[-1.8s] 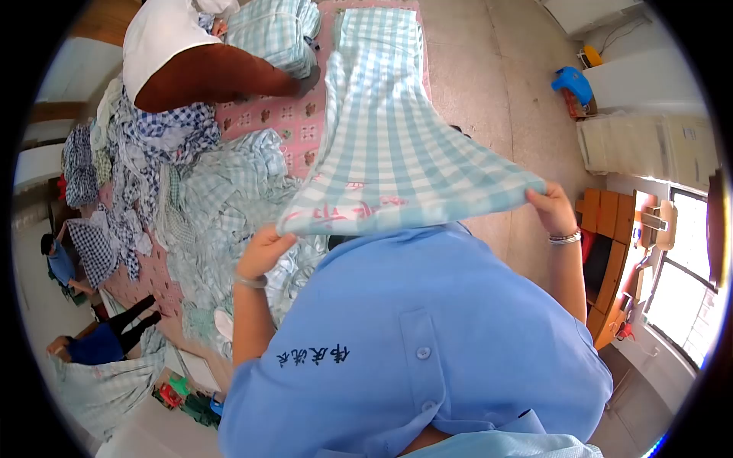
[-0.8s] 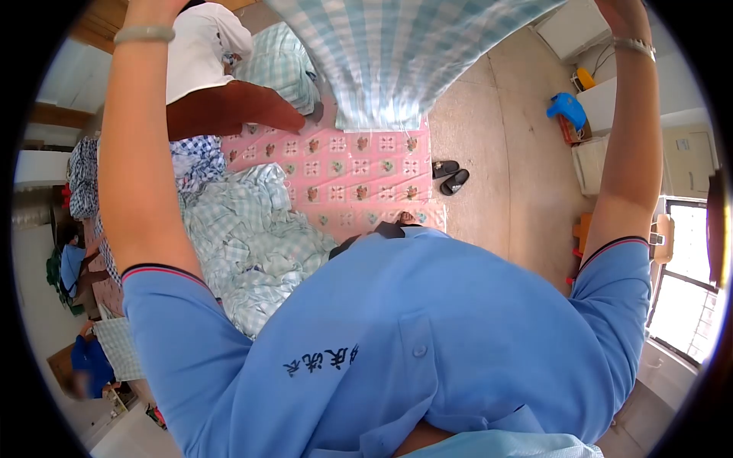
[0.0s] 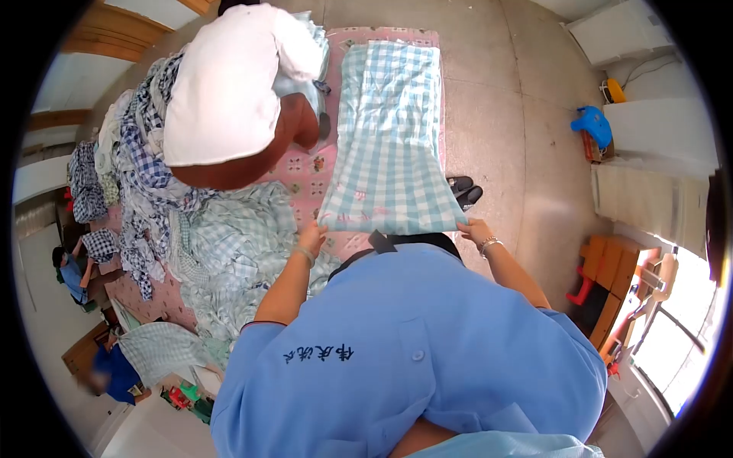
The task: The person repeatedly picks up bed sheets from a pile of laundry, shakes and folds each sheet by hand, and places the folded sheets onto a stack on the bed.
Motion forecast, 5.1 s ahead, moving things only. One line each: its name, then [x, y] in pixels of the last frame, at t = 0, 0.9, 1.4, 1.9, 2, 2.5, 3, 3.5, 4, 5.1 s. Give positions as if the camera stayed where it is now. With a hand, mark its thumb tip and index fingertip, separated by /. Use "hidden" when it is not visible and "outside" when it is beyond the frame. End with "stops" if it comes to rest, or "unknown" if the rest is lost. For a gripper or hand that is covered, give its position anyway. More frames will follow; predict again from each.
light blue checked bed sheet: [389, 149] [388, 101] stops
pale green checked bed sheet: hidden hidden hidden [308, 362] [308, 362] [296, 333] [300, 315] [284, 391] [302, 409] [350, 405]
left hand: [327, 221]/[329, 216] [335, 179]/[334, 178] [332, 334]/[330, 328] [420, 398]/[423, 393] [425, 396]/[427, 390] [405, 373]/[408, 366] [395, 365]/[398, 359] [317, 396]/[317, 384] [322, 396]/[317, 391] [381, 403]/[388, 399]
right hand: [458, 222]/[458, 225] [443, 116]/[441, 120] [331, 148]/[333, 146] [316, 341]/[317, 333] [316, 358]/[317, 351] [299, 325]/[297, 322] [281, 311]/[279, 308] [287, 385]/[289, 384] [318, 410]/[320, 411] [338, 391]/[343, 382]

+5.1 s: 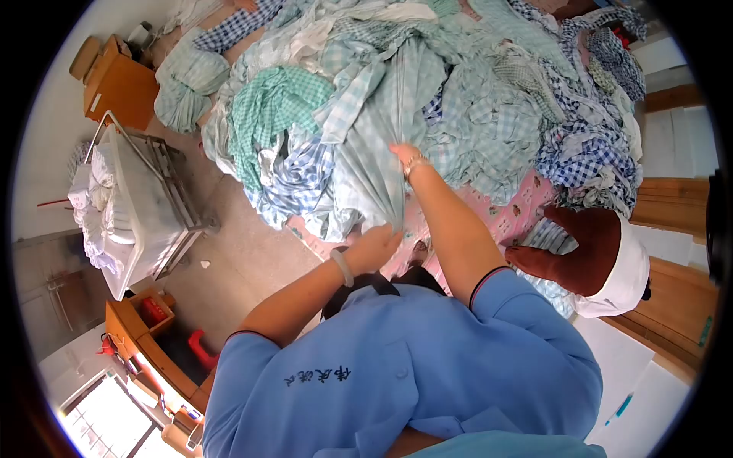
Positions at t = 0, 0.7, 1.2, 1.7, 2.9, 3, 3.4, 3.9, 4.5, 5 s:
pale green checked bed sheet: [380, 149] [525, 258] [509, 268] [545, 286] [506, 232] [515, 228] [468, 259] [442, 241] [471, 241] [517, 276]
left hand: [401, 236]/[390, 240] [511, 243]/[536, 228] [527, 373]/[531, 366] [523, 288]/[535, 267] [475, 214]/[484, 200] [447, 203]/[454, 191] [341, 175]/[345, 169] [290, 119]/[299, 115] [391, 87]/[399, 82] [508, 292]/[508, 293]
right hand: [392, 140]/[388, 149] [542, 367]/[538, 356] [596, 387]/[598, 378] [613, 250]/[610, 244] [506, 230]/[506, 220] [502, 239]/[505, 231] [536, 336]/[540, 332] [487, 339]/[491, 334] [514, 322]/[515, 317] [506, 299]/[512, 293]

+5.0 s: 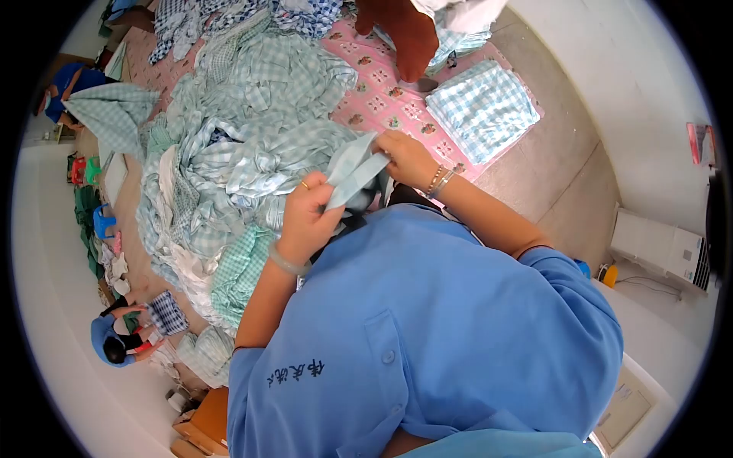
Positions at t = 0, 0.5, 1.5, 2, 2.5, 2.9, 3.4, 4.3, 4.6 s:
pale green checked bed sheet: [338, 166] [312, 189] [363, 181] [375, 185] [361, 172] [346, 187] [365, 201] [308, 204] [292, 192]
left hand: [338, 200]/[339, 198] [228, 241]/[236, 235] [384, 215]/[385, 208] [374, 209]/[382, 204] [397, 197]/[399, 192] [388, 202]/[395, 198] [373, 187]/[378, 184] [286, 205]/[285, 190] [267, 225]/[260, 216]
right hand: [386, 157]/[378, 150] [440, 113]/[438, 106] [430, 189]/[420, 186] [439, 175]/[429, 174] [400, 233]/[392, 227] [379, 202]/[371, 193] [404, 186]/[395, 181] [301, 168]/[287, 161] [261, 43]/[225, 30]

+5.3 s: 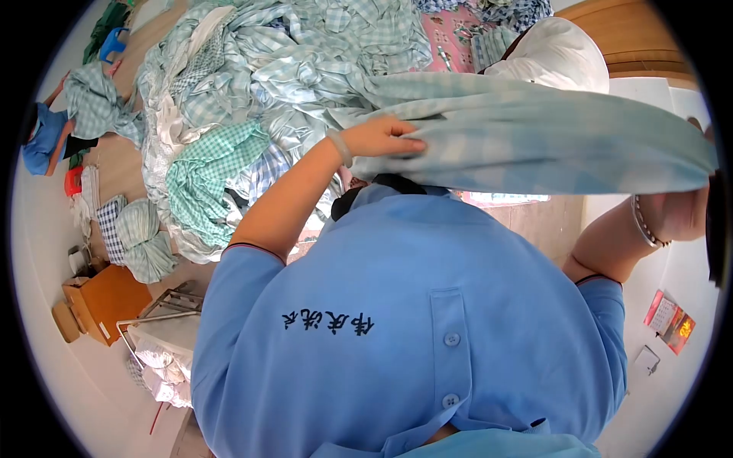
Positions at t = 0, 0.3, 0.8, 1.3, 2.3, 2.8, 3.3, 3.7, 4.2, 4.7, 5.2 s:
pale green checked bed sheet: [510, 132] [498, 137] [509, 125] [473, 113] [390, 69] [337, 73] [254, 91] [170, 125] [201, 54] [190, 55] [183, 67]
left hand: [417, 141]/[418, 146] [401, 175]/[413, 161] [374, 189]/[389, 170] [270, 120]/[274, 118] [197, 59]/[207, 62] unknown

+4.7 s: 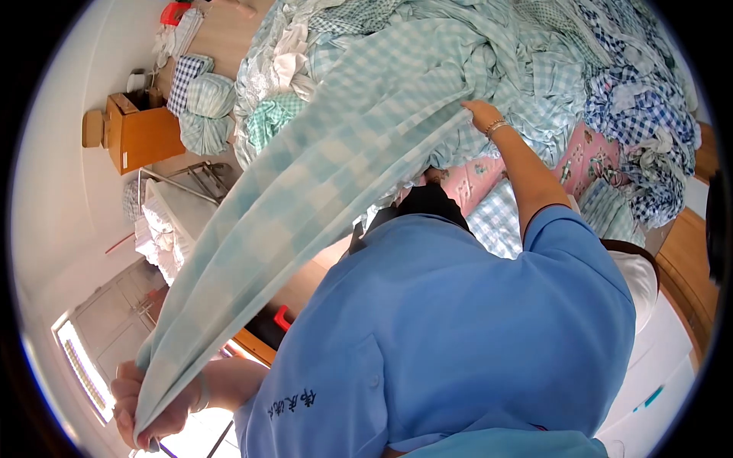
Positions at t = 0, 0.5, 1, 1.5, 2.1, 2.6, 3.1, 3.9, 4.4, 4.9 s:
pale green checked bed sheet: [332, 155] [316, 186] [329, 192] [226, 163] [235, 252] [283, 255] [184, 267] [287, 237] [313, 147] [318, 145]
left hand: [131, 439]/[149, 407] [135, 453]/[130, 435] [117, 441]/[116, 434] [91, 292]/[90, 289] [114, 375]/[109, 378] [131, 423]/[125, 421] [122, 345]/[127, 338] [185, 380]/[189, 372] [205, 346]/[211, 351] [216, 332]/[222, 336]
right hand: [474, 113]/[465, 107] [446, 97]/[439, 89] [475, 179]/[470, 176] unknown

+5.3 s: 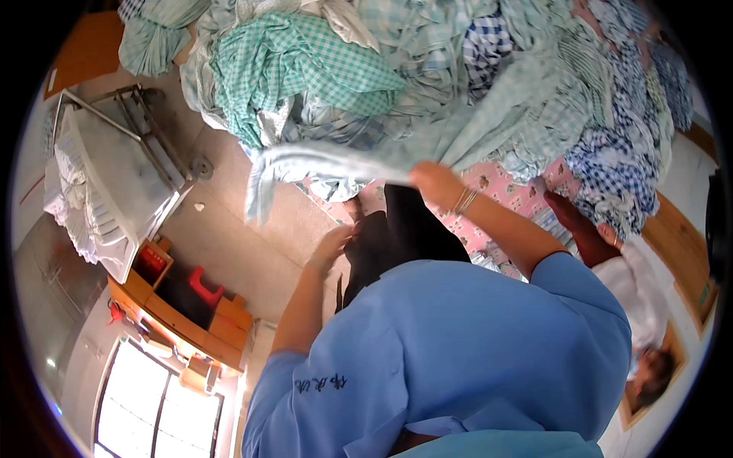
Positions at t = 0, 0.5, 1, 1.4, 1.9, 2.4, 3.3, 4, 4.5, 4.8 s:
pale green checked bed sheet: [424, 149] [312, 359] [467, 391] [520, 403] [525, 442] [535, 404] [525, 434] [507, 355] [504, 351] [512, 366]
left hand: [338, 231]/[345, 229] [243, 285]/[256, 266] [483, 360]/[482, 346] [567, 376]/[558, 369] [566, 443]/[566, 438] [576, 366]/[571, 364] [558, 452]/[553, 450] [523, 320]/[519, 314] [524, 325]/[522, 321] [541, 360]/[545, 351]
right hand: [418, 182]/[417, 182] [324, 433]/[316, 435] [484, 403]/[490, 381] [518, 415]/[520, 408] outside [480, 429]/[481, 422] outside [458, 369]/[453, 365] [466, 362]/[463, 359] [481, 383]/[476, 383]

